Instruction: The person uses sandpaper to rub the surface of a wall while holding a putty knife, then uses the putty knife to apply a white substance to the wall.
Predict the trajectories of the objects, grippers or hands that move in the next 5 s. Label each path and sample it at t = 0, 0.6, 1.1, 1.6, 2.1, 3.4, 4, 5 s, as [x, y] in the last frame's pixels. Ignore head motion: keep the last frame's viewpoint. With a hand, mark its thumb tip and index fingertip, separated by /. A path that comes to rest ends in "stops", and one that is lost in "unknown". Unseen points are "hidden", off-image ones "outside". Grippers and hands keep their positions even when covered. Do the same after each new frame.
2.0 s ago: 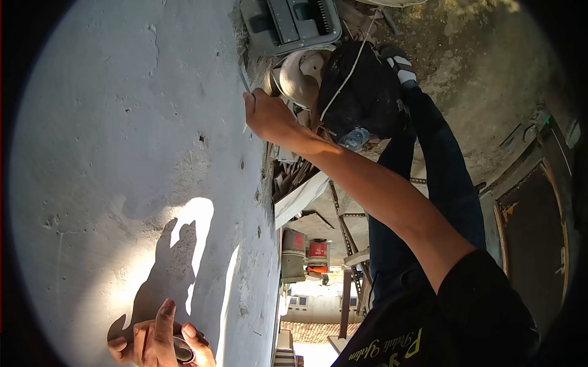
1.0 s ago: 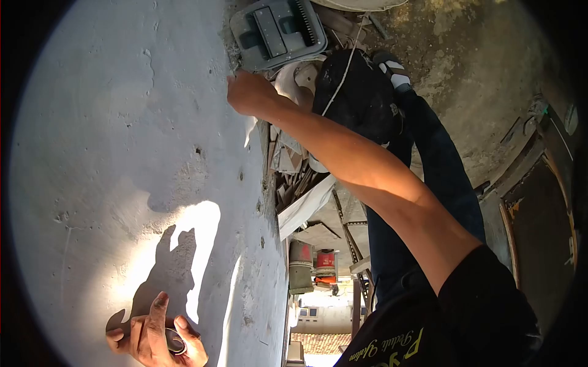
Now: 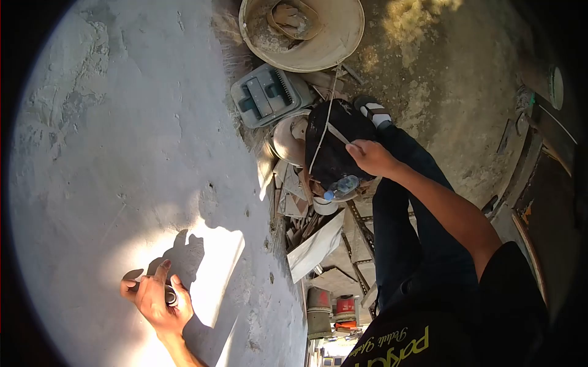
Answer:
metal putty knife with wooden handle: [345, 140] [521, 185] hidden hidden hidden hidden hidden hidden
folded sheet of sandpaper: [170, 295] [347, 351] hidden hidden hidden hidden hidden hidden
left hand: [171, 278]/[165, 264] [360, 348]/[357, 333] unknown
right hand: [348, 146]/[354, 152] [517, 199]/[515, 193] unknown

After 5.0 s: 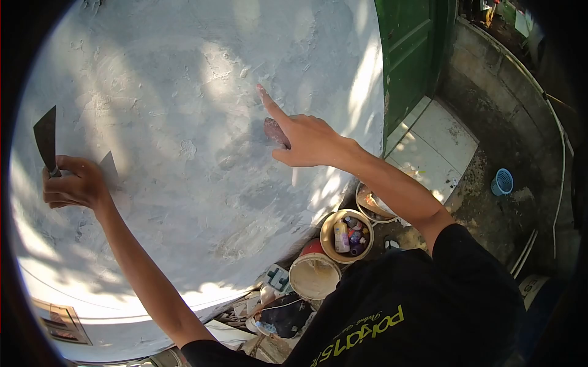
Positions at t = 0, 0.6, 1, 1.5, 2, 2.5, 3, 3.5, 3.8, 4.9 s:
metal putty knife with wooden handle: [51, 160] [51, 156] [50, 151] [55, 140] [61, 131] [59, 144] [46, 191] [46, 192] [47, 191] [47, 186]
folded sheet of sandpaper: [277, 134] [273, 150] [195, 122] [180, 133] [144, 128] [120, 99] [96, 91] [77, 48] [93, 74] [109, 118]
left hand: [61, 154]/[49, 167] [62, 152]/[52, 162] [67, 144]/[53, 161] [68, 141]/[51, 156] [71, 139]/[54, 152] [64, 162]/[53, 164] [52, 205]/[45, 208] [51, 204]/[45, 209] [53, 203]/[46, 207] [53, 197]/[45, 203]
right hand: [286, 150]/[268, 88] [280, 164]/[261, 111] [215, 140]/[188, 125] [195, 159]/[167, 145] [152, 148]/[127, 134] [134, 128]/[106, 116] [106, 114]/[86, 86] [89, 89]/[79, 55] [109, 110]/[93, 82] [127, 151]/[110, 131]

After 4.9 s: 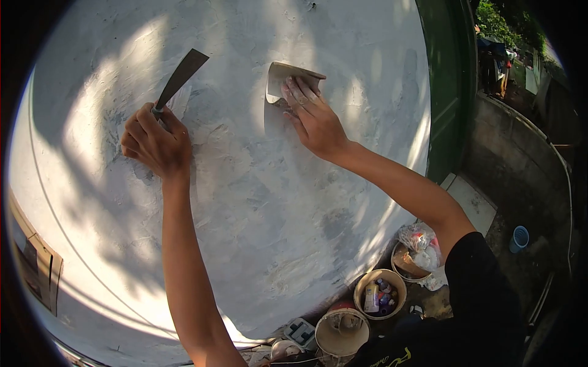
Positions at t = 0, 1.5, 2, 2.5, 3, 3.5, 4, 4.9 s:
folded sheet of sandpaper: [290, 83] [274, 67] [304, 45] [295, 93] [318, 114] [319, 107] [319, 105] [319, 184]
right hand: [286, 117]/[284, 92] [268, 100]/[264, 73] [294, 75]/[297, 51] [296, 121]/[291, 99] [318, 138]/[314, 115] [319, 131]/[316, 107] [314, 136]/[313, 111] [314, 205]/[314, 184]

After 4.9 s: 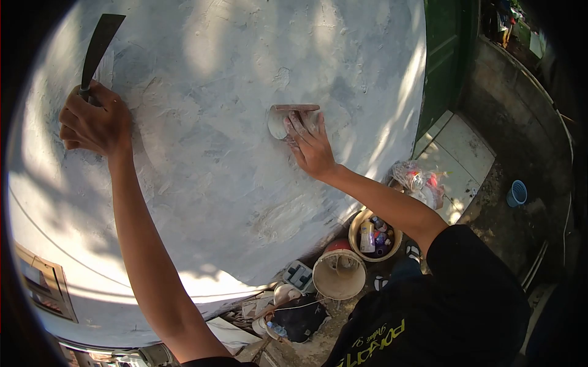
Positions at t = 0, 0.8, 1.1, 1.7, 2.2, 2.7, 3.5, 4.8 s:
folded sheet of sandpaper: [291, 121] [311, 112] [280, 104] [217, 87] [242, 88] [215, 103] [221, 93] [219, 104]
left hand: [96, 83]/[83, 87] [103, 76]/[84, 83] [111, 72]/[90, 84] [106, 76]/[88, 87] [107, 76]/[87, 88] [106, 78]/[86, 88] [107, 77]/[85, 87] [97, 82]/[84, 95]
right hand: [288, 146]/[284, 122] [300, 135]/[295, 112] [278, 128]/[265, 110] [224, 114]/[200, 103] [255, 111]/[231, 99] [225, 133]/[202, 120] [226, 129]/[207, 113] [226, 134]/[205, 122]

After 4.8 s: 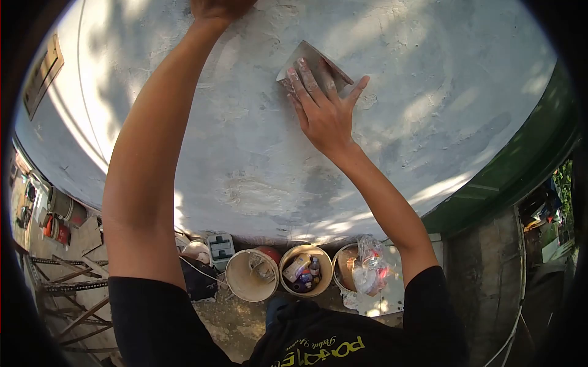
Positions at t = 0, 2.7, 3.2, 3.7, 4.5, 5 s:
metal putty knife with wooden handle: hidden hidden hidden hidden outside [113, 28]
folded sheet of sandpaper: [312, 73] [334, 165] [358, 171] [338, 201] [330, 178] [271, 141]
left hand: outside outside outside outside outside [112, 39]/[105, 28]
right hand: [293, 98]/[290, 74] [316, 170]/[326, 156] [338, 175]/[352, 160] [325, 213]/[332, 201] [331, 173]/[332, 174] [258, 154]/[272, 131]

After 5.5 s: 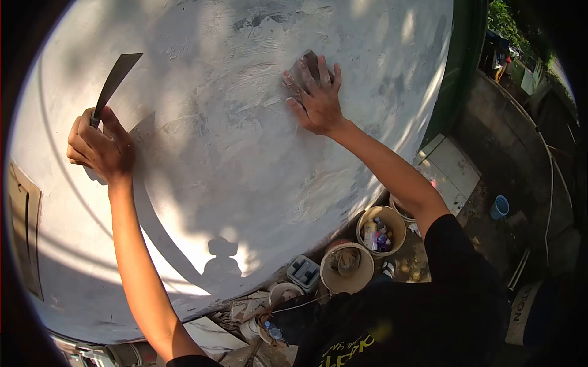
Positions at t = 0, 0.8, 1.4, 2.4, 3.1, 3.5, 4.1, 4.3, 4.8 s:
metal putty knife with wooden handle: [105, 97] [124, 100] [147, 113] [149, 112] stops
folded sheet of sandpaper: [306, 73] outside [263, 5] outside outside outside outside outside [238, 3]
left hand: [110, 108]/[94, 106] [116, 111]/[104, 105] [136, 124]/[124, 114] [139, 124]/[124, 117] [137, 126]/[124, 118] [137, 126]/[122, 120] [139, 124]/[124, 117] stops
right hand: [291, 99]/[285, 74] [258, 25]/outside [249, 36]/[238, 13] outside outside outside outside [234, 4]/outside [222, 31]/[215, 10]

